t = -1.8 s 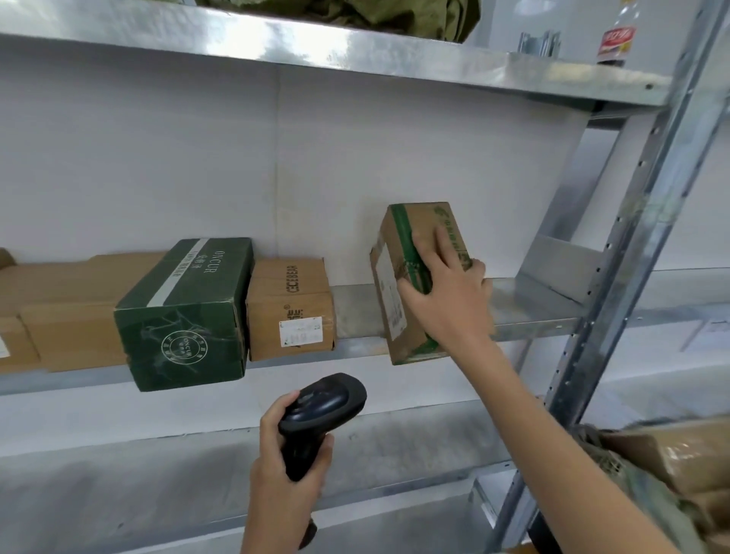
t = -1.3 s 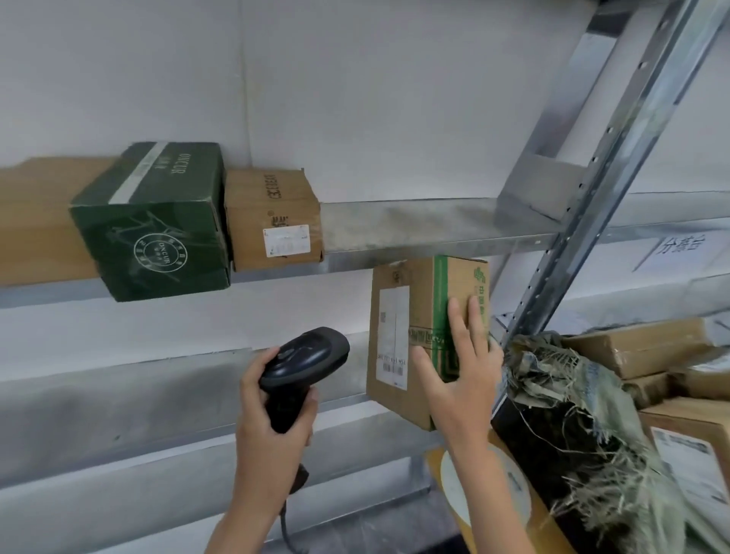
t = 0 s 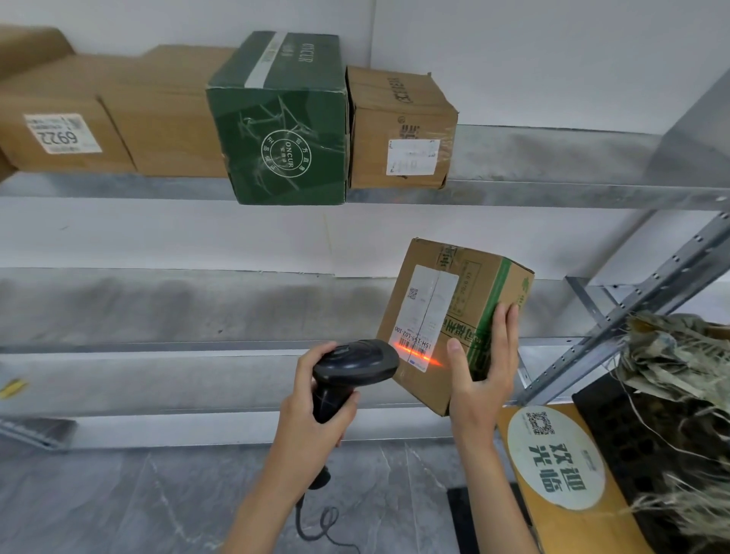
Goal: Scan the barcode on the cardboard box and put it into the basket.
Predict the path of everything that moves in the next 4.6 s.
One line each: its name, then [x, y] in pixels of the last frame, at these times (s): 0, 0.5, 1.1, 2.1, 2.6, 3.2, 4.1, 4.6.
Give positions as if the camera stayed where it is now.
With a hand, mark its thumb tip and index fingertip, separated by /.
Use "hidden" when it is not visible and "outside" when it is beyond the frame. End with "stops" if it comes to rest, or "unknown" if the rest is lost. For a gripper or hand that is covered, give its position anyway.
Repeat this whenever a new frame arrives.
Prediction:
black barcode scanner: [349, 372] [340, 366] [336, 369] [346, 363] [404, 356] [554, 379] [666, 391] [685, 395]
cardboard box with green tape: [452, 323] [447, 321] [445, 323] [456, 321] [521, 339] outside outside outside
left hand: [354, 396]/[337, 345] [348, 391]/[330, 339] [343, 393]/[324, 342] [352, 387]/[336, 337] [406, 382]/[402, 334] [548, 411]/[560, 354] [650, 433]/[690, 372] [663, 433]/[711, 377]
right hand: [455, 340]/[501, 304] [451, 338]/[496, 301] [448, 339]/[493, 301] [460, 337]/[503, 298] [526, 354]/[589, 322] outside outside outside

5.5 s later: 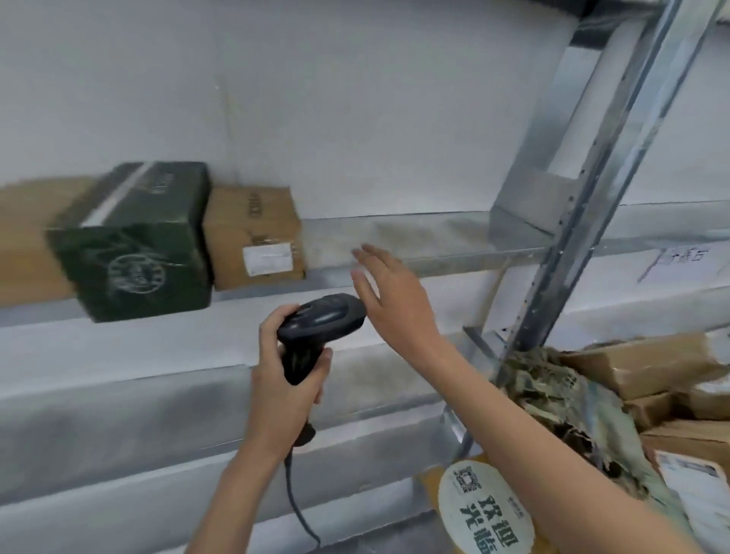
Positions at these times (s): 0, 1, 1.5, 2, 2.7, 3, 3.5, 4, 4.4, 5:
black barcode scanner: [316, 329] [120, 369] [138, 401] [127, 497] [134, 516] [153, 517] [142, 504] [145, 504] [132, 496] [150, 497]
small brown box with clear tape and white labels: [254, 236] [292, 242] [298, 243] [297, 437] [248, 480] [248, 482] [249, 489] [246, 476] [279, 444] [283, 448]
left hand: [325, 354]/[302, 308] [154, 388]/[82, 349] [168, 419]/[103, 385] [158, 510]/[88, 492] [166, 519]/[113, 503] [187, 522]/[141, 500] [175, 507]/[125, 488] [178, 503]/[123, 492] [163, 505]/[103, 478] [175, 512]/[126, 483]
right hand: [357, 273]/[354, 255] [243, 216]/[276, 195] [252, 250]/[285, 205] [284, 462]/[319, 393] [244, 497]/[276, 432] [248, 489]/[277, 428] [230, 512]/[271, 435] [250, 490]/[277, 428] [287, 467]/[317, 408] [282, 477]/[306, 420]

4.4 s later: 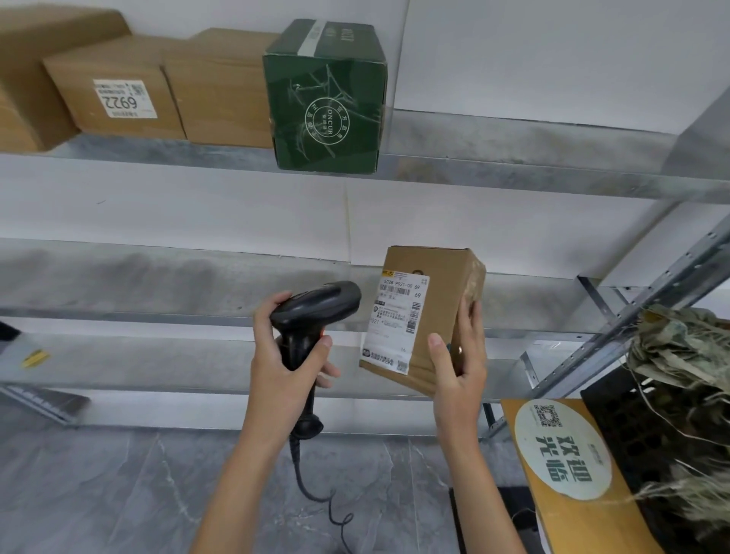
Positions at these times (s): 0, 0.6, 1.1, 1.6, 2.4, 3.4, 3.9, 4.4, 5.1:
black barcode scanner: [309, 319] [322, 324] [326, 326] [319, 320] [379, 308] [722, 380] [720, 310] [715, 288] [721, 296]
small brown box with clear tape and white labels: [421, 318] [426, 321] [424, 322] [419, 318] [488, 320] outside outside outside outside
left hand: [326, 335]/[294, 296] [334, 344]/[311, 304] [336, 346]/[315, 303] [329, 339]/[305, 296] [386, 331]/[372, 286] [711, 411]/outside [710, 343]/outside [701, 316]/[726, 266] [707, 323]/outside
right hand: [433, 335]/[462, 295] [426, 343]/[454, 301] [424, 344]/[451, 302] [419, 339]/[448, 298] [485, 340]/[522, 305] outside outside outside outside

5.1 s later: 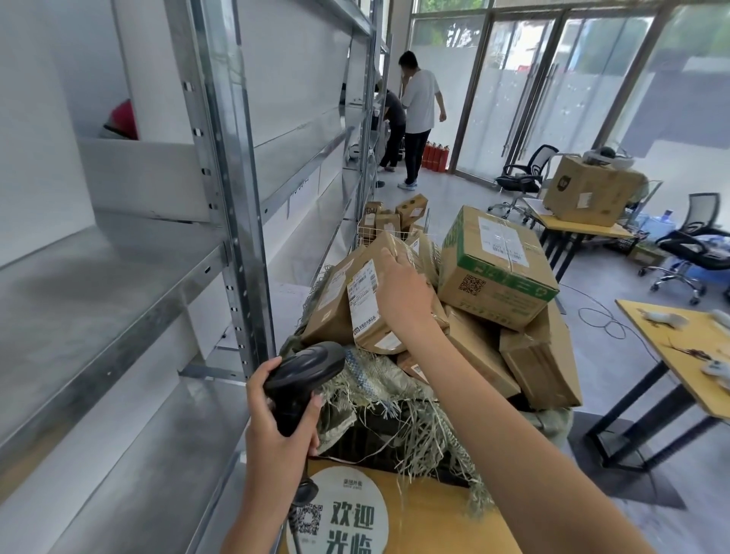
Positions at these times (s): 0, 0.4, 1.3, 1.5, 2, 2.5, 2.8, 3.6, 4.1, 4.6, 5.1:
black barcode scanner: [300, 379] [300, 376] [258, 380] [212, 478] hidden hidden hidden hidden hidden hidden hidden
left hand: [315, 402]/[287, 364] [315, 400]/[287, 361] [279, 398]/[241, 361] [242, 488]/[188, 470] unknown
right hand: [386, 278]/[387, 245] [382, 276]/[386, 244] [311, 291]/[311, 255] [255, 362]/[245, 316] unknown

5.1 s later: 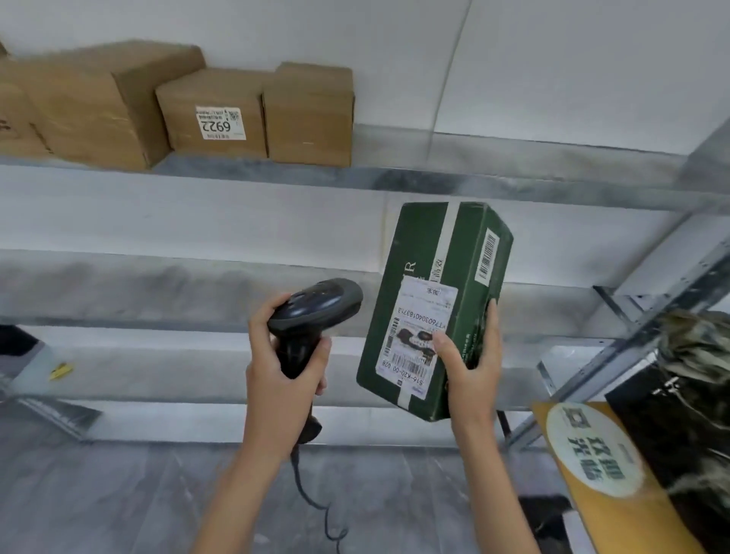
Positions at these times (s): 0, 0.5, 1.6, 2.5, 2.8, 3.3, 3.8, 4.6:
black barcode scanner: [309, 318] [313, 393] [328, 405] [483, 374] [593, 396] outside outside outside
dark green box: [435, 308] [439, 319] [435, 322] [657, 421] outside outside outside outside
left hand: [322, 342]/[290, 301] [320, 421]/[297, 373] [335, 434]/[317, 385] [480, 402]/[481, 351] [584, 427]/[596, 374] outside outside outside
right hand: [435, 333]/[488, 297] [420, 351]/[482, 320] [415, 353]/[476, 324] [632, 438]/outside outside outside outside outside

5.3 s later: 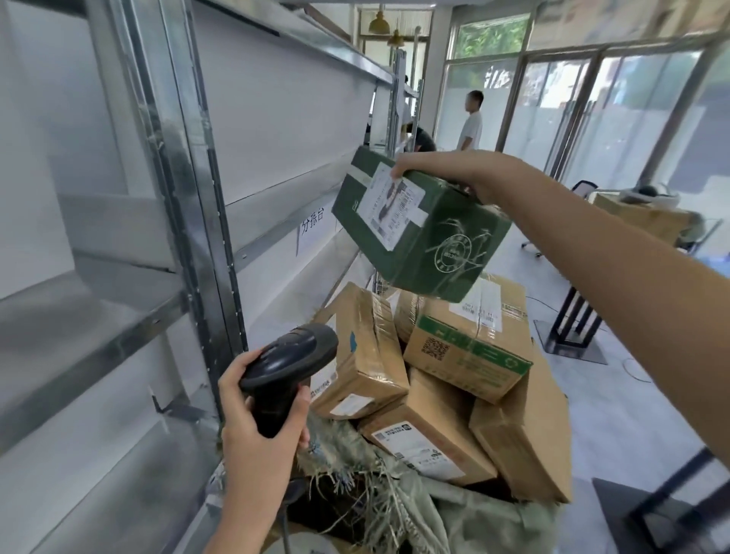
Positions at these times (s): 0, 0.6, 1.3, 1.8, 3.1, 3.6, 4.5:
black barcode scanner: [284, 368] [268, 358] [277, 356] [285, 354] hidden hidden hidden
dark green box: [420, 225] [387, 281] [393, 292] [393, 291] [446, 395] hidden hidden
left hand: [305, 399]/[268, 356] [289, 384]/[253, 345] [297, 384]/[259, 341] [304, 382]/[265, 339] unknown
right hand: [391, 174]/[412, 188] [382, 217]/[404, 248] [382, 211]/[399, 229] [390, 210]/[404, 220] unknown

